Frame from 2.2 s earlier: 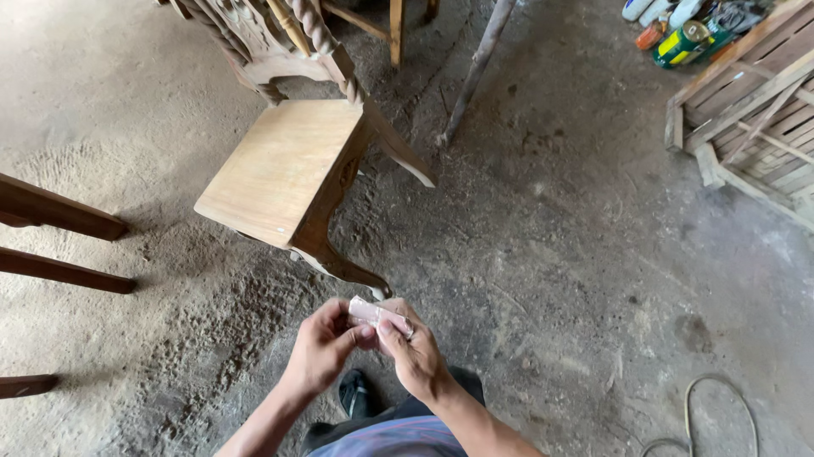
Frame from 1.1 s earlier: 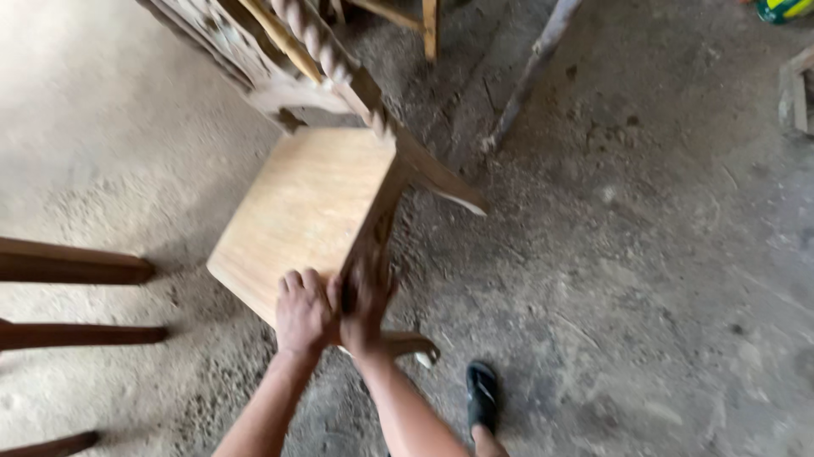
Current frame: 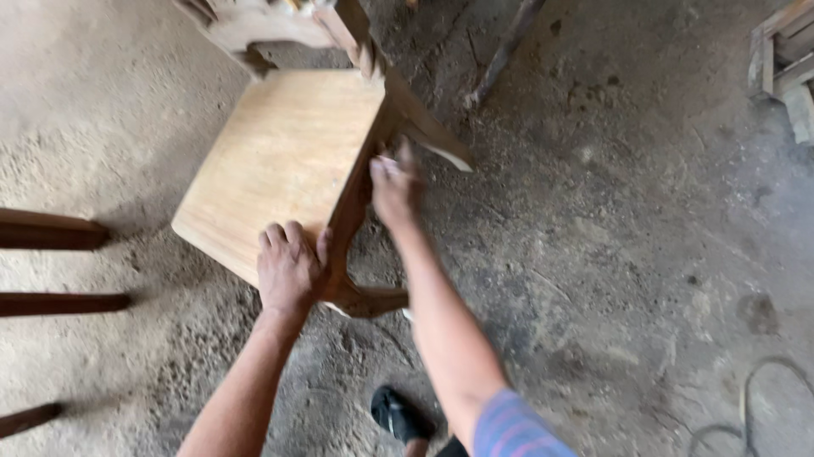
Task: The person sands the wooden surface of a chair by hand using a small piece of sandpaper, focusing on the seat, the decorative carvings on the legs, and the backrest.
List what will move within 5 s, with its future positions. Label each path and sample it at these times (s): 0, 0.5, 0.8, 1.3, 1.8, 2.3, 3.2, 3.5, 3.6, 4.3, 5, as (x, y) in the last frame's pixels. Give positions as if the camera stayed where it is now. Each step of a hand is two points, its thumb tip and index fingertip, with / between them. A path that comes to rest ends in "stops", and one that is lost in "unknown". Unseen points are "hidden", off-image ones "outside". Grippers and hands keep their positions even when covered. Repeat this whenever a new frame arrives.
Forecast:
small folded piece of sandpaper: (388, 163) (366, 198) (372, 176) (363, 169) (356, 221) (353, 162) (399, 117) (353, 257) (389, 174) (389, 328) (400, 324)
right hand: (387, 169)/(390, 159) (360, 189)/(357, 181) (363, 181)/(377, 176) (357, 167)/(365, 144) (339, 234)/(330, 227) (349, 164)/(351, 142) (391, 125)/(374, 144) (353, 252)/(353, 241) (380, 191)/(380, 185) (371, 328)/(363, 309) (388, 328)/(374, 318)

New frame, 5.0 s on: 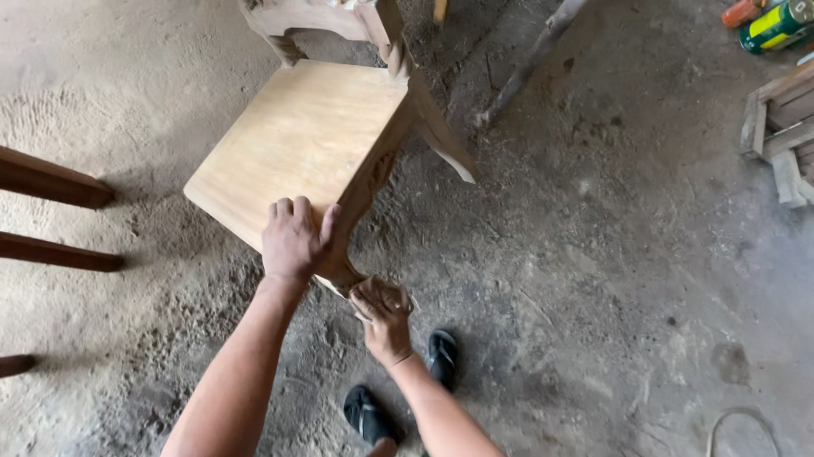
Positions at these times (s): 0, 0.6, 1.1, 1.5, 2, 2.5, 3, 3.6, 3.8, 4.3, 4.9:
small folded piece of sandpaper: (371, 298) (419, 320) (342, 236) (271, 158) (240, 98) (287, 153) (271, 145) (259, 119) (266, 131) (279, 155) (268, 140)
left hand: (334, 206)/(304, 211) (353, 299)/(320, 277) (441, 322)/(426, 312) (283, 172)/(267, 157) (270, 108)/(248, 93) (295, 151)/(283, 138) (272, 143)/(271, 147) (261, 117)/(261, 121) (270, 128)/(266, 130) (275, 152)/(279, 154) (273, 142)/(275, 149)
right hand: (360, 301)/(349, 287) (422, 317)/(418, 311) (441, 298)/(440, 298) (352, 96)/(354, 70) (291, 5)/outside outside outside outside outside outside outside

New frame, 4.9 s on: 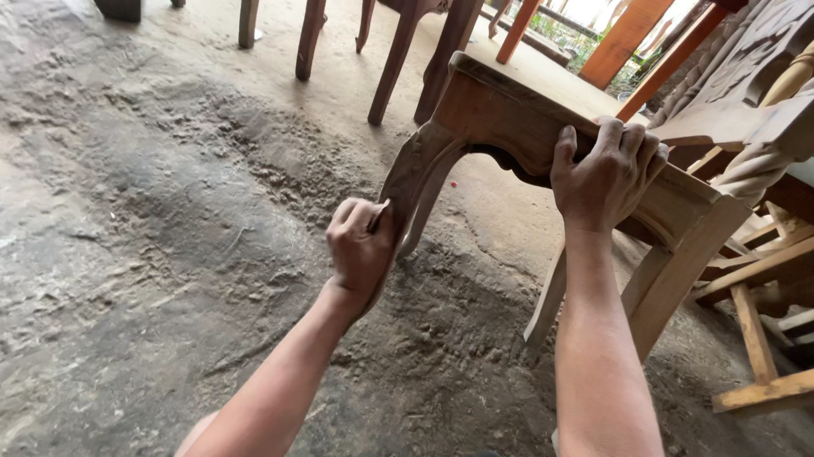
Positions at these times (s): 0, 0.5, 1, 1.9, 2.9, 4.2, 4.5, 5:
small folded piece of sandpaper: (380, 212) (380, 243) (367, 369) (356, 330) (404, 92) (388, 174) (410, 146) (475, 86)
left hand: (381, 218)/(375, 227) (385, 242)/(373, 254) (357, 387)/(356, 349) (333, 334)/(346, 322) (328, 147)/(360, 177) (336, 177)/(346, 206) (355, 160)/(365, 189) (391, 88)/(391, 81)
right hand: (574, 129)/(601, 126) (586, 124)/(612, 120) (351, 377)/(371, 342) (330, 353)/(352, 298) (378, 120)/(387, 118) (385, 164)/(401, 195) (399, 140)/(419, 150) (461, 108)/(453, 122)

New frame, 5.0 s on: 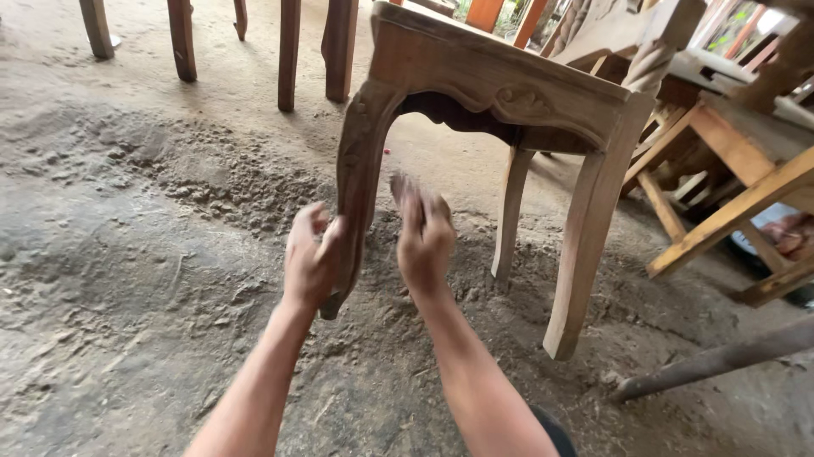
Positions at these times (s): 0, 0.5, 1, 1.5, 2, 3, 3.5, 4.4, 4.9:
small folded piece of sandpaper: (404, 189) (383, 195) (355, 338) (312, 415) (310, 367) outside (292, 434) (301, 390) (315, 388)
left hand: (340, 222)/(329, 218) (340, 194)/(341, 214) (297, 200)/(304, 220) (329, 426)/(343, 403) (327, 387)/(305, 363) outside (296, 446)/(275, 419) (308, 405)/(301, 388) (334, 411)/(317, 379)
right hand: (405, 208)/(400, 221) (384, 207)/(370, 200) (343, 340)/(327, 320) (363, 349)/(372, 338) (283, 276)/(300, 276) (285, 274)/(294, 273) (283, 286)/(295, 281) (277, 285)/(289, 284) (277, 287)/(289, 287)

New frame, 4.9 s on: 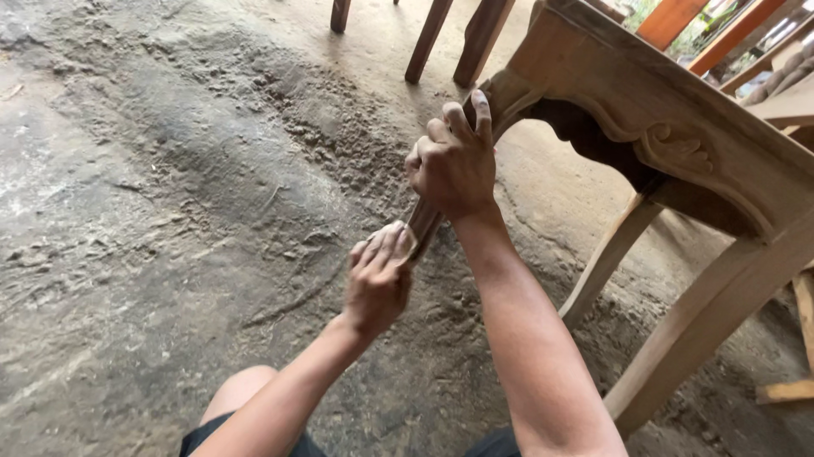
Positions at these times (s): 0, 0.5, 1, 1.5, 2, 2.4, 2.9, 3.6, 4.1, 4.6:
small folded piece of sandpaper: (398, 241) (378, 268) (373, 271) (354, 266) (381, 281) (384, 281) (377, 229) (393, 227) (427, 218) (490, 121)
left hand: (400, 266)/(403, 237) (358, 287)/(388, 278) (354, 289)/(389, 285) (354, 278)/(359, 255) (387, 288)/(376, 262) (392, 272)/(374, 248) (366, 236)/(379, 221) (396, 231)/(403, 216) (430, 239)/(427, 208) (494, 159)/(502, 122)
right hand: (417, 146)/(427, 152) (421, 147)/(431, 150) (413, 156)/(421, 161) (429, 143)/(437, 148) (433, 124)/(441, 124) (426, 122)/(436, 119) (427, 121)/(438, 121) (432, 115)/(442, 116) (435, 121)/(445, 122) (693, 73)/(776, 18)

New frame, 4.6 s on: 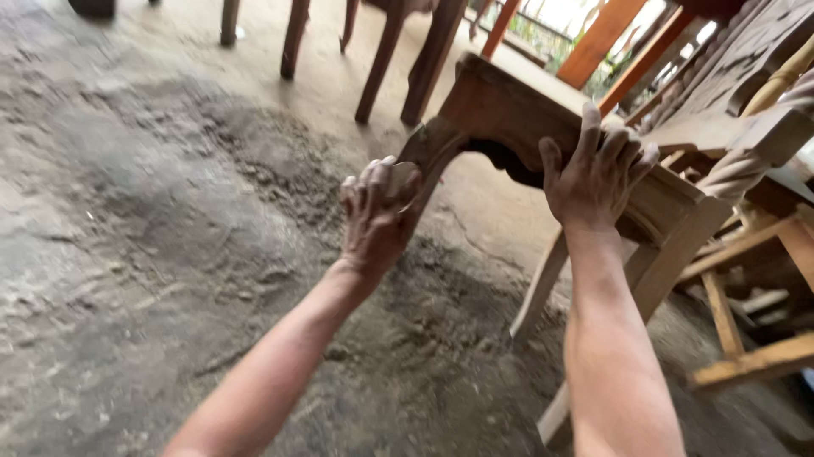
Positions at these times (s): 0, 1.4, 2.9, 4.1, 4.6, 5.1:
small folded piece of sandpaper: (399, 182) (422, 372) (475, 167) (416, 419) (332, 302) (329, 386)
left hand: (407, 212)/(409, 183) (426, 336)/(422, 335) (414, 164)/(373, 157) (356, 241)/(320, 250) (353, 219)/(331, 228) (336, 226)/(307, 185)
right hand: (545, 141)/(591, 102) (473, 354)/(449, 301) (472, 196)/(467, 180) (413, 422)/(412, 394) (325, 302)/(315, 297) (336, 371)/(349, 366)

